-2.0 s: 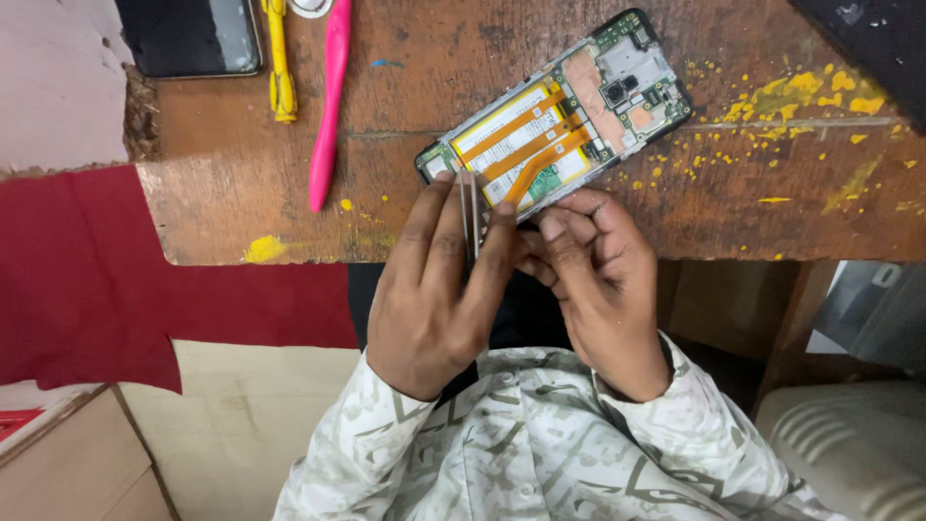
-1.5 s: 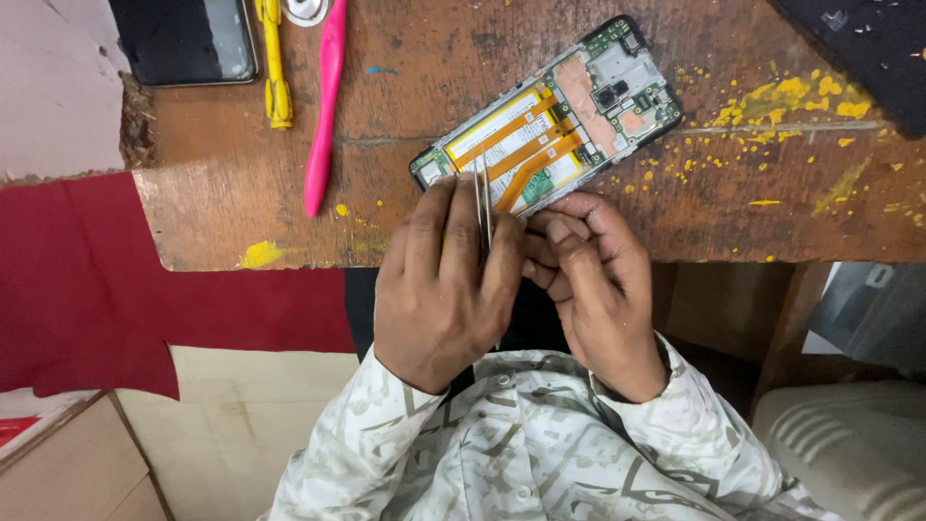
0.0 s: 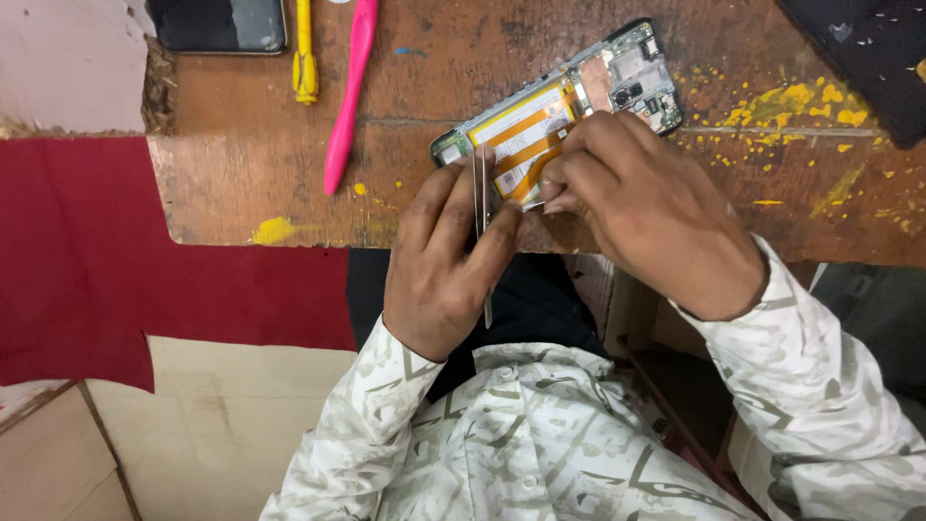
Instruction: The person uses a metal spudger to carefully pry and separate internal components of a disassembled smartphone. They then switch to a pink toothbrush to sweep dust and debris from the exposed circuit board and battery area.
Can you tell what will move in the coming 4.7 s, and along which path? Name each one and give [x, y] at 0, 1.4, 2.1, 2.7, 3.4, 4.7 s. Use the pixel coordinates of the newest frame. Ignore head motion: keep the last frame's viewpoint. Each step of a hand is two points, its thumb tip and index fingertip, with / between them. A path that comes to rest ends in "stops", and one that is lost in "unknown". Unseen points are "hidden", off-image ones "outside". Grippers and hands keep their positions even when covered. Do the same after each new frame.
opened smartphone with exposed battery: [558, 124] [552, 135] [551, 133] [545, 138] [549, 138] [611, 128]
metal tweezers: [482, 232] [484, 229] [481, 221] [477, 221] [479, 226] [481, 102]
left hand: [513, 226]/[509, 202] [515, 223]/[508, 200] [511, 218]/[499, 201] [510, 218]/[496, 202] [507, 214]/[497, 202] [474, 135]/[493, 89]
right hand: [564, 204]/[564, 181] [570, 196]/[568, 180] [564, 200]/[558, 175] [578, 188]/[570, 170] [615, 170]/[612, 149] [603, 227]/[712, 136]

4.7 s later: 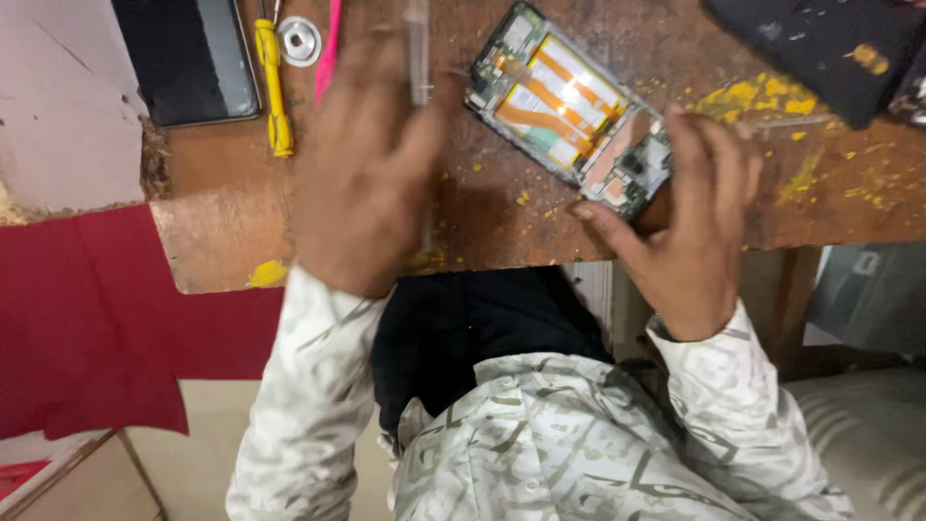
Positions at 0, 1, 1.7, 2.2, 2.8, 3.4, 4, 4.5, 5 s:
opened smartphone with exposed battery: [570, 113] [573, 100] [569, 86] [556, 83] [556, 96] [554, 95] [546, 91] [540, 72] [549, 75]
metal tweezers: [421, 101] [248, 138] [218, 166] stops
pink toothbrush: [330, 51] [330, 51] [362, 75] [438, 161] [463, 158] [455, 200] [487, 239] [344, 228] [499, 219]
left hand: [426, 133]/[439, 87] [227, 153]/[249, 93] [327, 148]/[312, 144] [424, 256]/[421, 197] [411, 238]/[414, 198] [458, 304]/[456, 246] [491, 342]/[492, 332] [443, 309]/[443, 284] [487, 282]/[496, 241]
right hand: [576, 213]/[672, 110] [624, 234]/[668, 138] [605, 208]/[648, 92] [597, 207]/[644, 91] [600, 206]/[636, 99] [597, 208]/[632, 103] [625, 207]/[633, 104] [648, 164]/[672, 78] [612, 188]/[652, 83]

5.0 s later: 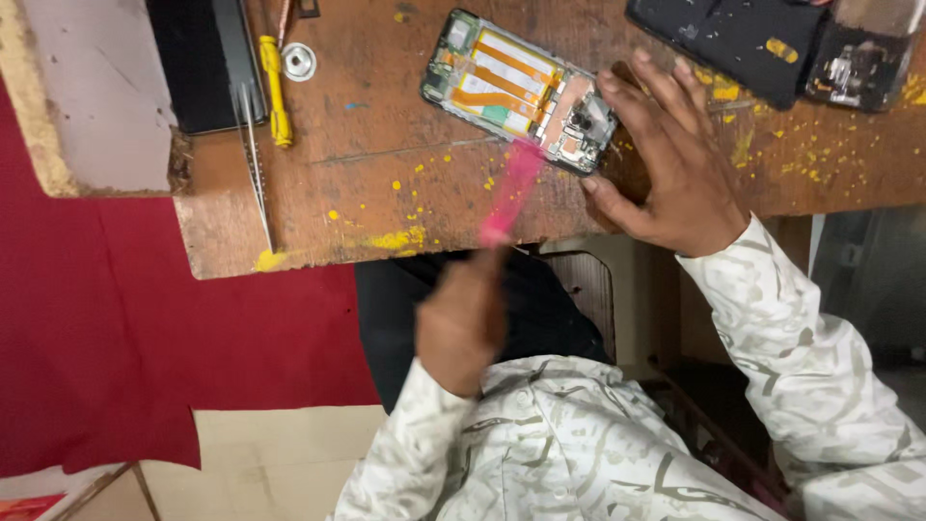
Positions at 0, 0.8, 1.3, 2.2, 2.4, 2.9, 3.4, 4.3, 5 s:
opened smartphone with exposed battery: [521, 91] [527, 118] [514, 153] [522, 155] stops
pink toothbrush: [496, 232] [444, 235] [512, 293] [592, 339] [537, 296] [509, 293] [423, 241] [370, 166] hidden
left hand: [485, 279]/[490, 237] [473, 295]/[465, 259] [504, 327]/[505, 305] [560, 367]/[569, 347] [536, 350]/[538, 329] [496, 333]/[504, 320] [408, 285]/[403, 262] [397, 233]/[381, 177] [400, 237]/[389, 187]
right hand: [587, 183]/[605, 88] [583, 204]/[621, 105] [584, 248]/[601, 120] [659, 312]/[717, 268] [603, 375]/[607, 342] [643, 342]/[609, 303] [601, 403]/[605, 370] [634, 363]/[620, 325] [627, 408]/[623, 363]

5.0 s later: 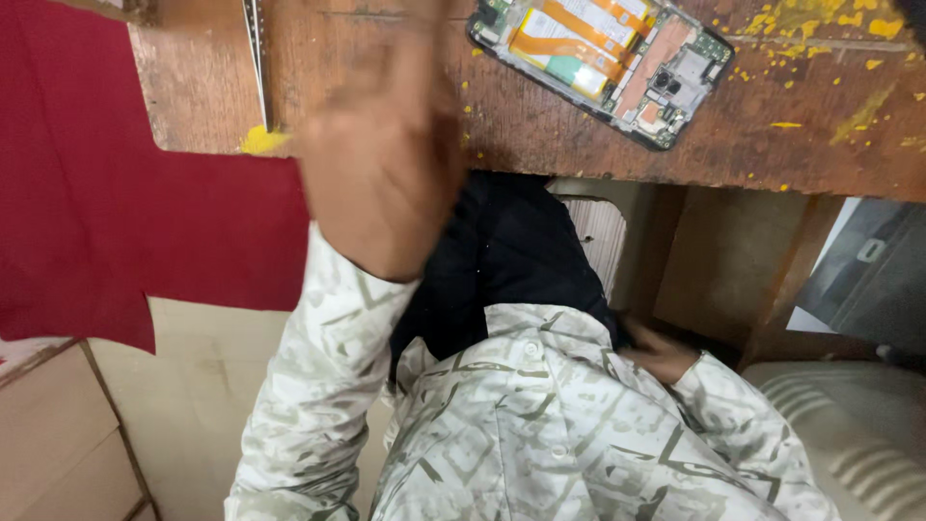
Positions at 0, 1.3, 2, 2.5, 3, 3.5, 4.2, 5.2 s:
opened smartphone with exposed battery: [600, 52] [604, 24] [588, 41] [587, 37] [586, 32] [590, 33] [590, 44] [595, 32]
pink toothbrush: hidden [559, 88] [536, 47] [646, 106] [488, 23] [533, 37] [574, 64] [558, 34]
left hand: [445, 105]/[451, 19] [545, 162]/[571, 78] [528, 160]/[524, 62] [623, 189]/[659, 82] [488, 118]/[486, 38] [534, 125]/[538, 41] [561, 163]/[576, 56] [552, 125]/[561, 29]
right hand: [616, 354]/[618, 310] [637, 140]/outside [631, 150]/outside [629, 150]/outside [638, 138]/outside [644, 135]/outside [653, 132]/outside [651, 134]/outside

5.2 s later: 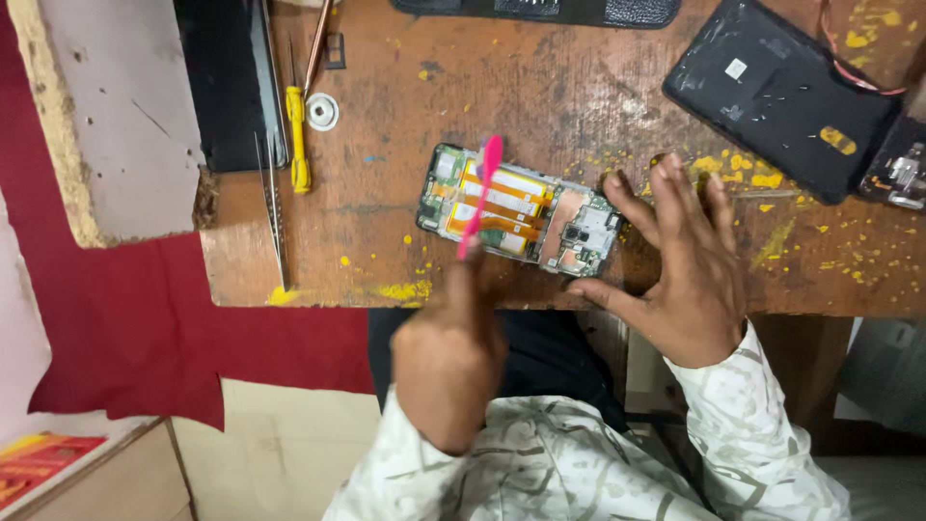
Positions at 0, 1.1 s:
opened smartphone with exposed battery: [518, 213] [500, 222]
pink toothbrush: [469, 239] [500, 283]
left hand: [475, 300]/[468, 239] [484, 337]/[496, 298]
right hand: [572, 290]/[653, 168] [559, 295]/[636, 184]

